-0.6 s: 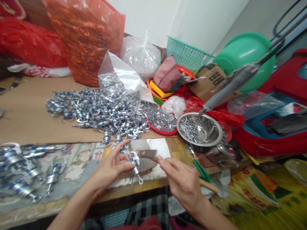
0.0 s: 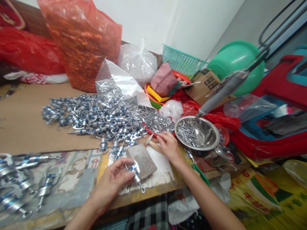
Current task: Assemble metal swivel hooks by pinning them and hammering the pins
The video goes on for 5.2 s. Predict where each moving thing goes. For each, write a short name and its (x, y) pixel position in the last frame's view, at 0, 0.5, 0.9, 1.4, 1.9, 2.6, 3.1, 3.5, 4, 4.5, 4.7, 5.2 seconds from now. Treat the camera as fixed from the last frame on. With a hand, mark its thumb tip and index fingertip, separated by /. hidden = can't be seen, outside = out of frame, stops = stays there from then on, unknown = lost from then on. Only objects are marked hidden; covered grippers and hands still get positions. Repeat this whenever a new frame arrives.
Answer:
silver and blue swivel hook: (136, 175) (139, 172) (139, 167) (142, 165) (142, 165) (140, 165) (138, 165) (139, 165) (138, 169) stops
left hand: (137, 171)/(135, 164) (139, 170)/(134, 167) (133, 162)/(133, 166) (137, 163)/(138, 164) (136, 165)/(138, 166) (136, 168)/(143, 163) (138, 168)/(142, 159) (136, 164)/(138, 167) (136, 166)/(137, 163) (135, 165)/(128, 148) stops
right hand: (158, 140)/(155, 137) (142, 155)/(138, 149) (158, 130)/(157, 130) (158, 131)/(156, 129) (163, 129)/(162, 130) (143, 164)/(141, 168) (142, 163)/(140, 167) (146, 174)/(140, 170) (145, 174)/(137, 172) (161, 133)/(157, 132) (160, 132)/(156, 131) (140, 160)/(138, 165)

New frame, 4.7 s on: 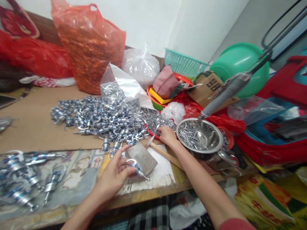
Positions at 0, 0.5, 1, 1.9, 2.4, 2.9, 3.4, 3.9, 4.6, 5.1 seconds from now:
wooden-handled hammer: (171, 158) (171, 158) (171, 158) (171, 158) (171, 158) (171, 158) (171, 158) (171, 158) (172, 165) (170, 180)
silver and blue swivel hook: (138, 169) (137, 169) (133, 165) (137, 169) stops
right hand: (161, 133)/(157, 132) (141, 161)/(139, 165) (134, 172)/(135, 174) (141, 167)/(133, 159) (143, 164)/(138, 166) (145, 166)/(140, 169) (139, 165)/(133, 167) (137, 160)/(131, 161) (171, 169)/(165, 154) (171, 181)/(165, 165)

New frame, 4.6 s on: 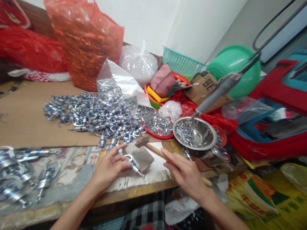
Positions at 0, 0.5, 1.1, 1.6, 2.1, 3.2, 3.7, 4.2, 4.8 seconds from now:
wooden-handled hammer: (169, 160) (167, 173) (174, 165) stops
left hand: (133, 161)/(128, 145) (132, 161)/(127, 145) (134, 160)/(135, 162) (134, 161)/(137, 160) (133, 161)/(133, 147) (136, 162)/(137, 165) (134, 162)/(135, 168) (135, 165)/(131, 149) (137, 167)/(127, 145)
right hand: (167, 164)/(162, 150) (168, 176)/(162, 161) (157, 127)/(156, 123) (161, 126)/(159, 123) (140, 154)/(138, 141) (148, 171)/(139, 167) (148, 173)/(138, 168) (139, 169)/(136, 165) (161, 130)/(158, 128)

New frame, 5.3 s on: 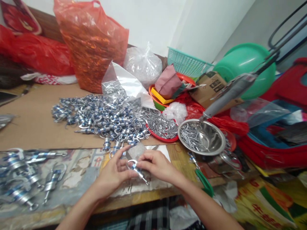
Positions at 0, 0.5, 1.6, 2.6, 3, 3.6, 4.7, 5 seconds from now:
wooden-handled hammer: (172, 171) (173, 173) (175, 180) (181, 176) stops
silver and blue swivel hook: (106, 144) (106, 144) (106, 144) (106, 144) (97, 149) (144, 166) (139, 164) (142, 166)
right hand: (138, 165)/(137, 168) (160, 156)/(158, 149) (171, 180)/(159, 165) (162, 135)/(161, 131) (160, 128)/(159, 128) (149, 155)/(148, 156) (144, 164)/(144, 156) (151, 170)/(143, 170)

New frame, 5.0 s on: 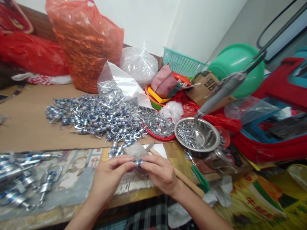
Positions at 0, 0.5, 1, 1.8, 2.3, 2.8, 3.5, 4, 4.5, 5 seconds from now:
wooden-handled hammer: (176, 172) (176, 172) (176, 172) (176, 172) (176, 172) (176, 172) (176, 172) (172, 166) (171, 177) (173, 168)
silver and blue swivel hook: (139, 164) (139, 165) (138, 168) (136, 171) stops
left hand: (134, 162)/(134, 160) (134, 165)/(137, 166) (135, 163)/(135, 160) (135, 166)/(130, 148) (134, 168)/(128, 145) (133, 168)/(130, 147) (134, 168)/(130, 147) (134, 168)/(129, 147) (134, 167)/(128, 146) (132, 166)/(132, 165)
right hand: (147, 168)/(139, 167) (150, 172)/(140, 170) (140, 172)/(139, 167) (161, 128)/(158, 127) (137, 162)/(132, 162) (142, 165)/(136, 163) (139, 163)/(134, 159) (167, 165)/(165, 158) (169, 182)/(157, 167) (165, 155)/(162, 151)

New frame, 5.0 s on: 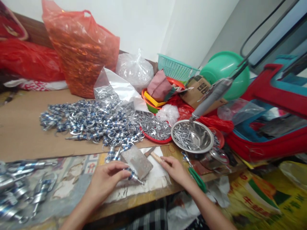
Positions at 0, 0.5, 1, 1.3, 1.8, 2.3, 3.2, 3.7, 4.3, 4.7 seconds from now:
silver and blue swivel hook: (132, 174) (135, 170) (135, 168) (131, 168) (134, 168) (131, 169) (132, 174) stops
left hand: (130, 170)/(130, 169) (131, 169)/(134, 169) (131, 169)/(131, 158) (131, 170)/(133, 163) (131, 168)/(133, 170) (132, 170)/(127, 154) (131, 169)/(124, 150) stops
right hand: (163, 158)/(159, 154) (156, 132)/(155, 132) (138, 156)/(135, 156) (134, 167)/(131, 169) (142, 177)/(135, 175) (137, 172)/(134, 170) (149, 146)/(145, 147) (135, 164)/(133, 167) (128, 166)/(125, 164) (133, 166)/(129, 166)

